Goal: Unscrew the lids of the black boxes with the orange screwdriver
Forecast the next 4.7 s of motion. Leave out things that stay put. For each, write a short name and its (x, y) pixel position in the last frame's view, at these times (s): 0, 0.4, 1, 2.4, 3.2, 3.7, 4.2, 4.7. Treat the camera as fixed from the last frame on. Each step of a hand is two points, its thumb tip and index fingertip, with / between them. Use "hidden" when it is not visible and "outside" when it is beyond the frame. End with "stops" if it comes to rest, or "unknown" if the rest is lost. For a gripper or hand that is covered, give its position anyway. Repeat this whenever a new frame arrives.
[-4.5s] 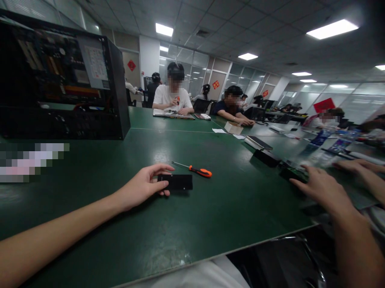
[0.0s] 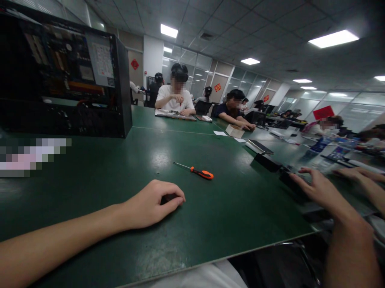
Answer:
flat black lid: (296, 178) (299, 179) (308, 181) stops
black box with circuit board: (266, 164) (265, 161) (189, 179) (184, 183) stops
flat black lid: (268, 159) (266, 156) (189, 172) (185, 176) stops
left hand: (183, 200)/(185, 205) (176, 189)/(154, 194) (175, 174)/(172, 161) (173, 184)/(173, 173) (174, 186)/(174, 174) (176, 187)/(175, 174) (177, 183)/(178, 174) (178, 183)/(178, 173)
right hand: (291, 173)/(298, 171) (261, 154)/(267, 155) (192, 187)/(190, 174) (200, 185)/(193, 174) (198, 183)/(194, 174) (197, 185)/(192, 175) (195, 185)/(191, 175) (194, 185)/(188, 174)

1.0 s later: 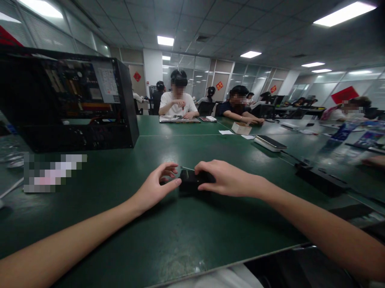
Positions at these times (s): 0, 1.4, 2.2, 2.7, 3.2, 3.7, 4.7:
orange and black screwdriver: (188, 169) (188, 169) (188, 169) (188, 169) (188, 169) (188, 169) (206, 170)
black box with circuit board: (196, 183) (192, 188) (192, 188) (191, 188) (190, 188) (191, 188) (185, 188)
flat black lid: (195, 176) (192, 180) (192, 180) (191, 181) (190, 181) (190, 182) (185, 182)
left hand: (181, 179)/(178, 167) (180, 190)/(179, 178) (181, 191)/(181, 179) (183, 192)/(182, 179) (184, 187)/(184, 179) (185, 188)/(185, 178) (188, 195)/(179, 166)
right hand: (200, 191)/(196, 178) (207, 189)/(200, 178) (205, 187)/(200, 177) (204, 189)/(199, 179) (202, 188)/(198, 179) (201, 188)/(195, 178) (206, 174)/(205, 172)

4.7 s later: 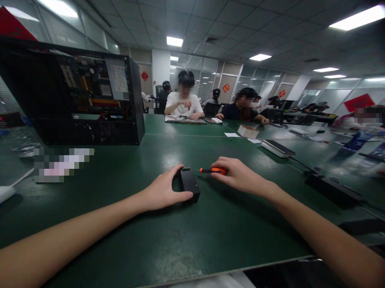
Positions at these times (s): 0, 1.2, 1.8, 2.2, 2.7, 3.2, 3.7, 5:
orange and black screwdriver: (212, 170) (205, 153) (206, 158) (209, 151) (209, 154) (207, 150) (209, 153) (208, 161)
black box with circuit board: (189, 188) (188, 182) (193, 184) (195, 190) (195, 190) (195, 190) (195, 190) (200, 219)
flat black lid: (189, 182) (188, 177) (193, 179) (195, 184) (195, 185) (195, 185) (195, 184) (201, 213)
left hand: (193, 194)/(184, 165) (197, 191)/(190, 170) (193, 189)/(197, 180) (194, 194)/(198, 182) (197, 193)/(198, 182) (197, 193)/(198, 179) (196, 193)/(198, 181) (199, 242)/(201, 216)
right hand: (211, 175)/(210, 173) (195, 142)/(202, 144) (205, 160)/(201, 160) (209, 147)/(201, 147) (211, 161)/(201, 156) (202, 152)/(200, 148) (209, 153)/(201, 150) (205, 166)/(200, 163)

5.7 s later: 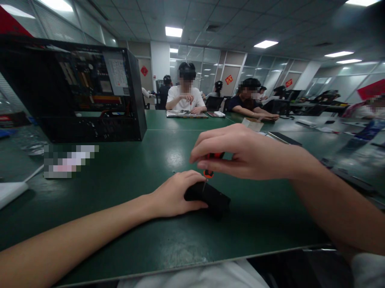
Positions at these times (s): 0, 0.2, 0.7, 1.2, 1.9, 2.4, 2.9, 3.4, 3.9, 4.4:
orange and black screwdriver: (211, 166) (209, 159) (210, 152) (208, 152) (238, 166) (230, 169) (218, 175) (216, 172) (211, 172) (214, 169)
black box with circuit board: (208, 201) (195, 181) (191, 177) (190, 178) (189, 182) stops
flat black lid: (209, 194) (195, 175) (191, 172) (190, 172) (189, 176) (187, 175) (188, 175) (187, 175) (188, 174) (183, 164)
left hand: (206, 207)/(207, 183) (194, 185)/(192, 173) (192, 181)/(192, 169) (191, 177)/(191, 170) (195, 182)/(194, 172) (194, 182)/(193, 171) (194, 183)/(194, 171) (187, 181)/(185, 172) (190, 182)/(188, 171) (185, 167)/(185, 163)
right hand: (202, 167)/(195, 168) (210, 163)/(196, 163) (210, 157)/(199, 161) (207, 157)/(194, 153) (234, 172)/(225, 169) (222, 176)/(228, 177) (209, 181)/(219, 183) (210, 177)/(212, 176) (207, 177)/(205, 176) (210, 175)/(209, 172)

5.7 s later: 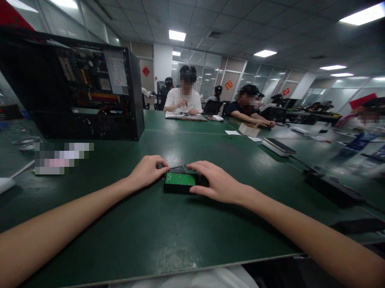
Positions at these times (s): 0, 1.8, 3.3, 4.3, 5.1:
black box with circuit board: (180, 184) (289, 163) stops
flat black lid: (176, 170) (194, 180) hidden (291, 157) (287, 156)
left hand: (169, 167)/(169, 170) (188, 175)/(188, 174) (187, 182)/(192, 183) (188, 184)/(192, 186) (188, 184)/(192, 188)
right hand: (190, 190)/(187, 169) (209, 150)/(202, 158) unknown

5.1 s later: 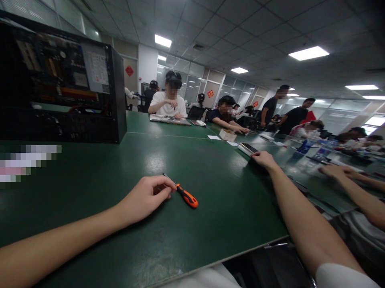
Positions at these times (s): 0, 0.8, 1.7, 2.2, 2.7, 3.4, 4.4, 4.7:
orange and black screwdriver: (185, 194) (185, 194) (185, 194) (185, 194) (185, 194) (186, 180) (200, 160) (192, 153)
black box with circuit board: hidden hidden hidden (230, 159) (162, 196) (167, 194) stops
flat black lid: hidden hidden hidden (232, 152) (163, 189) (167, 188) stops
left hand: (174, 189)/(178, 193) (174, 190)/(178, 194) (175, 190)/(179, 193) (168, 175)/(169, 165) (158, 171)/(165, 175) (171, 193)/(174, 184) (174, 193)/(176, 183) (175, 194)/(177, 182)

